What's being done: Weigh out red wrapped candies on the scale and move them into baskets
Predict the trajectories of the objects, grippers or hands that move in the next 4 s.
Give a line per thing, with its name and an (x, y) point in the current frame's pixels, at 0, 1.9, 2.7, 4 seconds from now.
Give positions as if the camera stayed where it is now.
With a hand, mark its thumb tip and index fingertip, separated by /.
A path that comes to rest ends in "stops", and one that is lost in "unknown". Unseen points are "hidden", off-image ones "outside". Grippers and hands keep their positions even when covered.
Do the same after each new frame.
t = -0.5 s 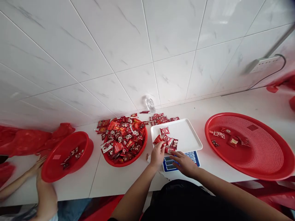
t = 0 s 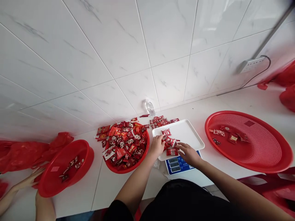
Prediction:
bunch of red wrapped candies: (170, 141) (170, 141) (164, 143) (179, 140)
red and white candy packet: hidden (168, 141) (157, 165) (156, 169)
left hand: (164, 142)/(165, 136) (169, 141)/(170, 136) (153, 160)/(157, 157) (156, 161)/(157, 163)
right hand: (179, 151)/(175, 147) (187, 160)/(188, 156) (169, 159)/(168, 147) (177, 135)/(177, 135)

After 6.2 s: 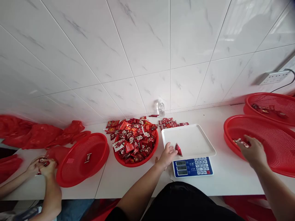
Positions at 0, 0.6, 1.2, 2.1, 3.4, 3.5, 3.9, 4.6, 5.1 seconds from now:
bunch of red wrapped candies: (242, 144) (251, 148) stops
handful of red wrapped candies: hidden (139, 145) (140, 144) (174, 148) (176, 148) (176, 148) (176, 148) (177, 150) (179, 146)
small red wrapped candy: hidden hidden hidden hidden (148, 144) (148, 141) (172, 145) hidden hidden
left hand: (177, 151)/(172, 144) (145, 156)/(144, 145) (143, 146)/(144, 143) (171, 144)/(172, 142) (146, 145)/(149, 145) (149, 143)/(151, 142) (173, 149)/(174, 146) (176, 159)/(173, 142) (174, 150)/(173, 139)
right hand: (231, 143)/(234, 137) (190, 157)/(187, 153) (191, 157)/(188, 153) (183, 151)/(180, 143) (191, 160)/(187, 155) (191, 160)/(187, 155) (190, 160)/(185, 153) (182, 157)/(178, 143) (180, 149)/(177, 143)

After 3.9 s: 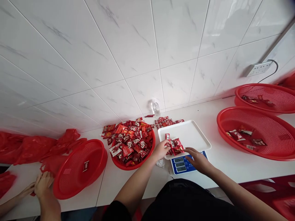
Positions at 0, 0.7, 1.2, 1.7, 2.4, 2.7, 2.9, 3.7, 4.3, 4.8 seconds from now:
handful of red wrapped candies: (174, 148) (172, 149) (174, 144) (175, 147) (168, 148) (163, 154) (161, 155) (162, 155) (169, 165) (149, 169)
small red candy with white label: (167, 137) (167, 137) (167, 137) (167, 137) (167, 137) (167, 137) (167, 137) (173, 138) (167, 159) hidden
left hand: (170, 147)/(171, 144) (174, 157)/(170, 140) (171, 149)/(169, 138) (177, 147)/(175, 140) (164, 140)/(172, 140) (159, 147)/(166, 146) (156, 149)/(162, 148) (156, 149)/(163, 149) (162, 156)/(171, 159) (138, 164)/(145, 162)
right hand: (187, 156)/(182, 151) (179, 154)/(174, 141) (177, 147)/(174, 141) (175, 145)/(174, 138) (173, 144)/(169, 140) (168, 153)/(162, 148) (167, 154)/(161, 147) (174, 141)/(172, 142) (167, 154)/(165, 155) (165, 150)/(163, 149)

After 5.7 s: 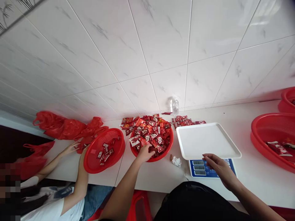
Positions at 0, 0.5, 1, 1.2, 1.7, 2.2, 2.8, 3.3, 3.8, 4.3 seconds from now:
bunch of red and gold candies: hidden (153, 146) (160, 137) (181, 139) (196, 146) stops
few red wrapped candies: hidden hidden hidden hidden hidden hidden hidden (159, 140) (162, 142) (165, 139)
left hand: (153, 150)/(151, 145) (150, 150)/(154, 146) (161, 140)/(159, 134) (179, 142)/(176, 135) (176, 139)/(177, 133) (160, 153)/(157, 148) (161, 144)/(158, 145) (162, 144)/(161, 142) (163, 144)/(163, 143) (167, 140)/(166, 142)
right hand: (206, 157)/(203, 156) (207, 157)/(203, 157) (206, 155)/(202, 156) (206, 154)/(202, 154) (200, 149)/(197, 141) (199, 155)/(195, 149) (203, 157)/(199, 151) stops

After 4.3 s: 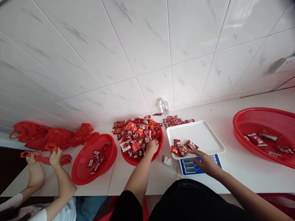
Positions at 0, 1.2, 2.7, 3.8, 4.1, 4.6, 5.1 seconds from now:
few red wrapped candies: (156, 142) (174, 146) hidden hidden hidden hidden hidden
small red wrapped candy: hidden hidden (153, 144) (173, 138) hidden hidden hidden
left hand: (158, 143)/(157, 145) (170, 142)/(171, 135) (152, 146)/(151, 147) (173, 140)/(173, 135) (169, 148)/(170, 143) (167, 161)/(168, 157) (171, 163)/(172, 160)
right hand: (193, 158)/(189, 153) (190, 151)/(186, 142) (198, 158)/(194, 154) (175, 142)/(177, 133) (174, 149)/(173, 139) (173, 153)/(171, 141) (179, 147)/(176, 137)

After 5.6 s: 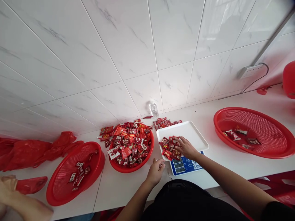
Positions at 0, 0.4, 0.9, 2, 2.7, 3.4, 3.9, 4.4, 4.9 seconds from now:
bunch of red and gold candies: (170, 149) (170, 149) (170, 149) (170, 146) (170, 145) (178, 143) (212, 133) (233, 129) (234, 129)
left hand: (165, 165)/(166, 162) (128, 152)/(137, 146) (135, 147)/(138, 140) (170, 150)/(168, 142) (170, 141)/(169, 139) (174, 136)/(180, 138) (172, 141)/(170, 133) (169, 141)/(169, 139) (170, 149)/(167, 146)
right hand: (175, 148)/(174, 139) (176, 144)/(175, 139) (182, 152)/(181, 143) (174, 153)/(169, 142) (174, 149)/(169, 138) (176, 142)/(174, 140) (213, 129)/(214, 128) (242, 127)/(240, 127) (171, 143)/(168, 138)

